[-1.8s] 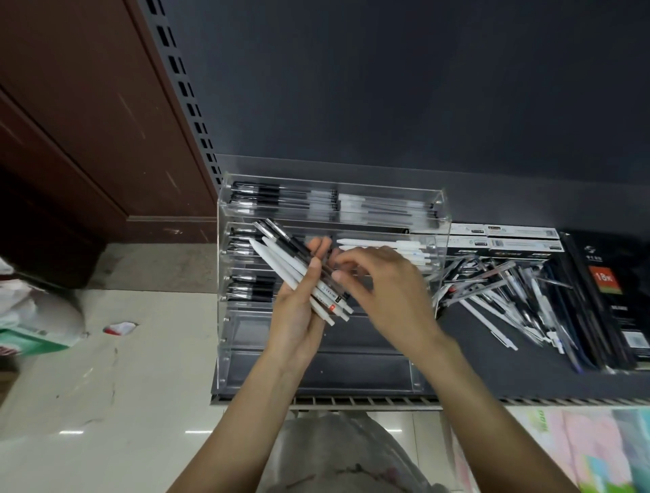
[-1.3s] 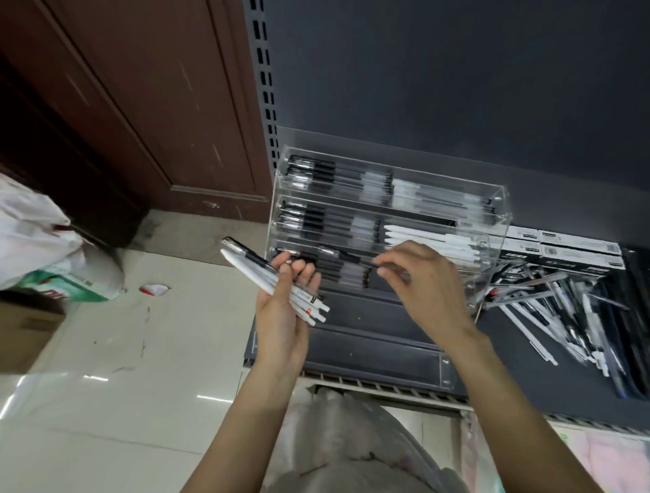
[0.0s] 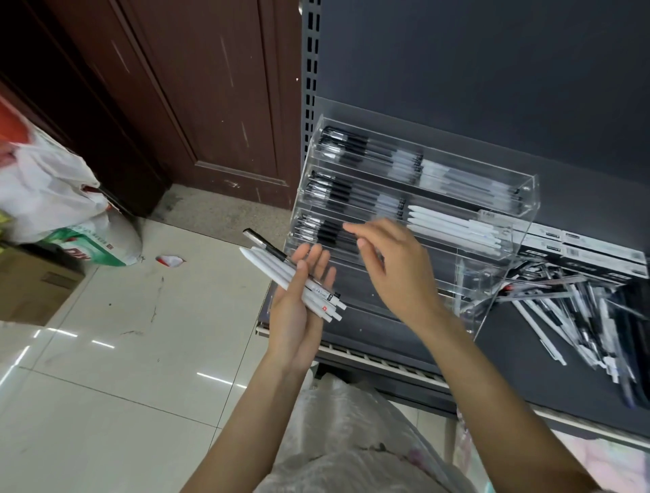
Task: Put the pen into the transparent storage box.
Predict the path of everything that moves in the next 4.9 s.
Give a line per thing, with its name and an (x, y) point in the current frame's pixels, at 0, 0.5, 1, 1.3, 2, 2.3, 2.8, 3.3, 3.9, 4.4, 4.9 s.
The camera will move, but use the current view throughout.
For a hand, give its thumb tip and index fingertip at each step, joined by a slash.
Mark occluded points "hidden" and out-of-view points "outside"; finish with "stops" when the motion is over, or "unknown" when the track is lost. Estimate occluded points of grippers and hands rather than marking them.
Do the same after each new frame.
bunch of white and black pens: (292, 278) (295, 296) (261, 325) (268, 320) (374, 272) (381, 277) (387, 269) (390, 262) (381, 269) (378, 264) (472, 227)
slim black-grip pen: (284, 260) (349, 266) (332, 278) (316, 286) stops
white retractable pen: hidden hidden hidden (272, 318) (389, 266) (477, 224) (456, 217) (468, 217) hidden hidden hidden
white retractable pen: hidden hidden hidden hidden hidden hidden (399, 264) (412, 260) (457, 218) (461, 215) hidden
left hand: (306, 260)/(313, 242) (311, 279)/(315, 257) (266, 300)/(276, 294) (276, 296)/(282, 286) (399, 254)/(424, 253) (401, 253)/(427, 261) (403, 241)/(435, 261) (427, 251)/(448, 259) (417, 253)/(423, 260) (413, 246)/(413, 254) (451, 224)/(454, 213)
right hand: (361, 242)/(347, 227) (380, 300)/(376, 291) (368, 289)/(362, 285) (355, 290)/(341, 288) (424, 297)/(423, 290) (537, 244)/(534, 239) (506, 231)/(510, 232) (448, 277)/(443, 269) (497, 224)/(500, 224) (473, 244)/(472, 228) (527, 235)/(527, 232)

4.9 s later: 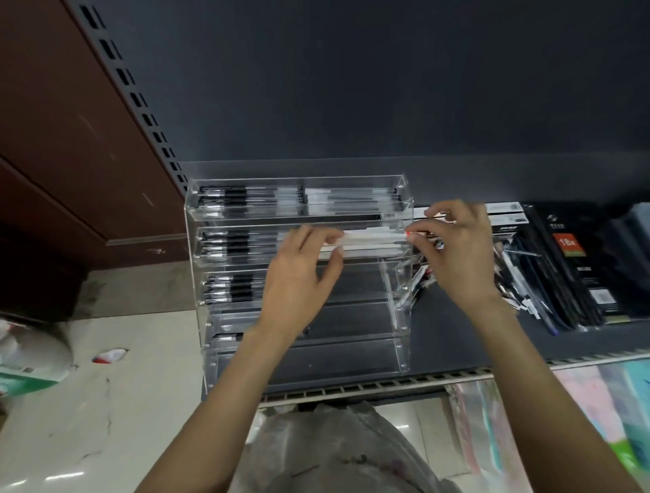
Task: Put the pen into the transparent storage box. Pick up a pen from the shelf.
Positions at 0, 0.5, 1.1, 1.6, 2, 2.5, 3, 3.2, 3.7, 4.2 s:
bunch of white and black pens: (368, 237) (359, 234) (351, 234) (351, 234) (351, 234) hidden hidden hidden hidden hidden
bunch of black and clear gel pens: hidden hidden (457, 259) (453, 260) (462, 258) (480, 261) (496, 264) (522, 279) (518, 275) (516, 258)
frosted red-ink pen: hidden hidden (441, 256) (441, 256) (448, 253) (460, 244) (467, 239) (490, 256) (483, 258) (477, 243)
left hand: (339, 247)/(341, 235) (343, 258)/(345, 238) (474, 307)/(468, 265) (435, 279)/(422, 257) (446, 269)/(433, 253) (465, 270)/(463, 274) (495, 274)/(500, 273) (521, 287)/(525, 284) (528, 281)/(527, 282) (518, 259)/(524, 260)
right hand: (412, 230)/(412, 227) (407, 235)/(399, 226) (512, 335)/(507, 312) (469, 313)/(474, 281) (474, 313)/(477, 282) (485, 297)/(485, 275) (510, 248)/(503, 230) (530, 217)/(525, 194) (502, 225)/(501, 238) (548, 206)/(521, 209)

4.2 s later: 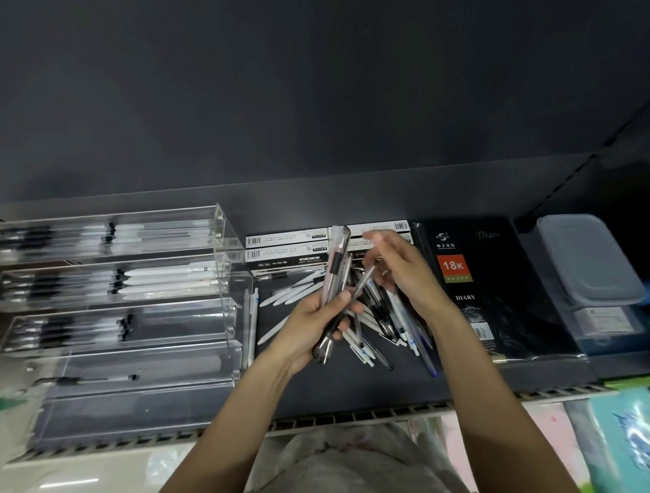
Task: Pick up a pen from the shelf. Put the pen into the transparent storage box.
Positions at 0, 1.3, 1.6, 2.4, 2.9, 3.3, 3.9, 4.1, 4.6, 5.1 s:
bunch of black and clear gel pens: (336, 295) (313, 307) (310, 315) (327, 363) (322, 343) (339, 331) (268, 306) (213, 321) (23, 366) outside
black capped gel pen: hidden (283, 279) (278, 291) (311, 324) (350, 353) (354, 338) (288, 295) (233, 305) (62, 342) (101, 360)
frosted red-ink pen: (331, 272) (303, 280) (296, 295) (324, 316) (306, 305) (329, 296) (250, 301) (204, 320) (73, 354) outside
left hand: (350, 294)/(360, 295) (324, 295)/(348, 286) (321, 304)/(343, 294) (348, 361)/(367, 357) (332, 336)/(347, 336) (348, 330)/(355, 317) (291, 304)/(298, 286) (242, 321)/(253, 294) (89, 367)/(104, 330) (6, 385)/(7, 356)
right hand: (370, 235)/(359, 236) (335, 341)/(337, 318) (348, 349)/(334, 343) (304, 301)/(301, 295) (349, 307)/(350, 297) (349, 296)/(352, 290) (326, 333)/(327, 334) (274, 341)/(279, 343) (76, 387)/(105, 380) (135, 370)/(128, 358)

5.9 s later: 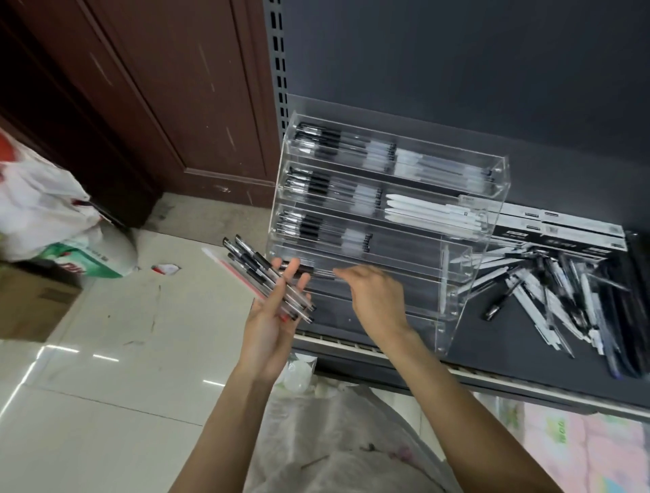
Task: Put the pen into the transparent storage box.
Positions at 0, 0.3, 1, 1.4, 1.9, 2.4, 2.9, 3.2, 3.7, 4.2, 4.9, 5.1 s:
bunch of black and clear gel pens: (264, 278) (273, 276) (262, 280) (257, 280) (282, 268) (241, 272) (248, 276) (251, 280) (259, 277) (254, 289) (236, 296) (240, 290)
black capped gel pen: (272, 270) (283, 269) (336, 275) (311, 268) hidden hidden hidden hidden hidden hidden hidden hidden
black capped gel pen: hidden hidden (264, 279) (261, 278) (292, 268) (316, 270) (303, 268) (301, 266) hidden hidden hidden hidden
slim black gel pen: hidden hidden hidden hidden hidden (251, 277) (261, 279) (263, 283) (271, 280) (317, 266) (302, 268) (302, 268)
frosted clear pen: hidden hidden hidden hidden hidden hidden hidden hidden (255, 272) (257, 286) (236, 292) (239, 287)
frosted red-ink pen: (242, 278) (253, 278) (244, 276) (240, 278) (268, 266) (232, 270) (239, 274) (240, 278) (247, 277) (255, 291) (234, 296) (238, 291)
left hand: (283, 277)/(285, 256) (292, 275)/(294, 254) (282, 277)/(286, 262) (278, 276)/(282, 261) (303, 269)/(305, 245) (261, 270)/(273, 253) (267, 267)/(279, 249) (269, 269)/(280, 252) (274, 267)/(285, 248) (277, 280)/(293, 269) (259, 284)/(275, 274) (261, 276)/(281, 266)
right hand: (356, 294)/(337, 276) (353, 281)/(335, 266) (375, 282)/(371, 280) (342, 277)/(340, 276) (318, 291)/(316, 284) (364, 285)/(359, 283) (352, 297)/(319, 279) (342, 284)/(311, 263) (306, 283)/(305, 280) (358, 272)/(355, 269) (345, 280)/(326, 271) (336, 282)/(324, 270)

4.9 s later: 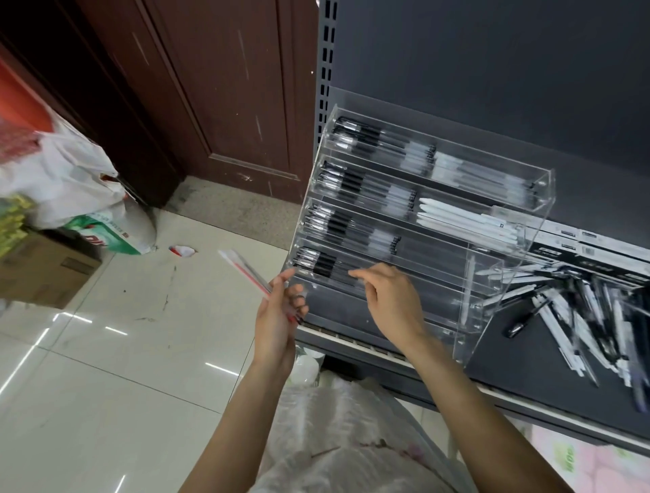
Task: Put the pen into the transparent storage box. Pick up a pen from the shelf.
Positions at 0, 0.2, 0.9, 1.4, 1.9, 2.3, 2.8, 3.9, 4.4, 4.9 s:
frosted clear pen: (262, 282) (267, 276) (437, 252) (501, 159) (529, 148) (529, 148) hidden hidden hidden hidden
frosted red-ink pen: (256, 285) (261, 280) (397, 266) (416, 218) (436, 199) (503, 160) (484, 170) stops
bunch of mostly white pens: hidden hidden hidden hidden hidden hidden hidden (544, 280) (527, 278) (534, 284)
left hand: (282, 275)/(299, 268) (287, 268)/(307, 260) (422, 278)/(433, 277) (433, 227)/(446, 224) (453, 203)/(465, 201) (463, 157)/(453, 139) (451, 162)/(444, 148) (537, 301)/(532, 255) (522, 296)/(507, 266) (524, 295)/(511, 277)
right hand: (368, 281)/(349, 270) (359, 282)/(348, 268) (462, 288)/(466, 284) (532, 168)/(529, 165) (504, 180)/(502, 172) (550, 175)/(549, 173) (527, 180)/(526, 181) (550, 356)/(565, 322) (537, 351)/(550, 314) (536, 349)/(550, 314)

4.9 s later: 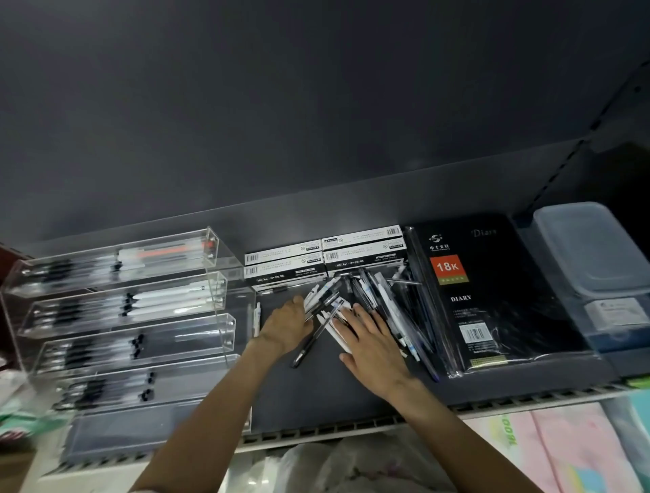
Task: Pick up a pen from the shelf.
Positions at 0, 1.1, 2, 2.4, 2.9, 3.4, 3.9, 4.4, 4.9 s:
bunch of mostly white pens: (317, 302) (332, 356) (305, 345) (289, 341) (256, 340) (324, 365) (331, 370) (335, 368) (329, 330)
white retractable pen: hidden hidden hidden (316, 348) (356, 390) (345, 357) hidden hidden hidden
white retractable pen: hidden hidden hidden hidden hidden hidden (332, 361) (353, 295) (339, 306)
left hand: (310, 317)/(299, 305) (348, 360)/(355, 334) (314, 326)/(314, 303) (301, 327)/(305, 312) (272, 325)/(275, 312) (334, 358)/(346, 337) (341, 367)/(355, 358) (346, 370)/(364, 367) (339, 320)/(347, 302)
right hand: (342, 363)/(338, 324) (349, 312)/(349, 305) (347, 355)/(349, 350) (330, 369)/(344, 349) (393, 374)/(384, 364) (322, 314)/(323, 302) (314, 324)/(311, 318) (367, 250)/(369, 257) (373, 337)/(378, 344)

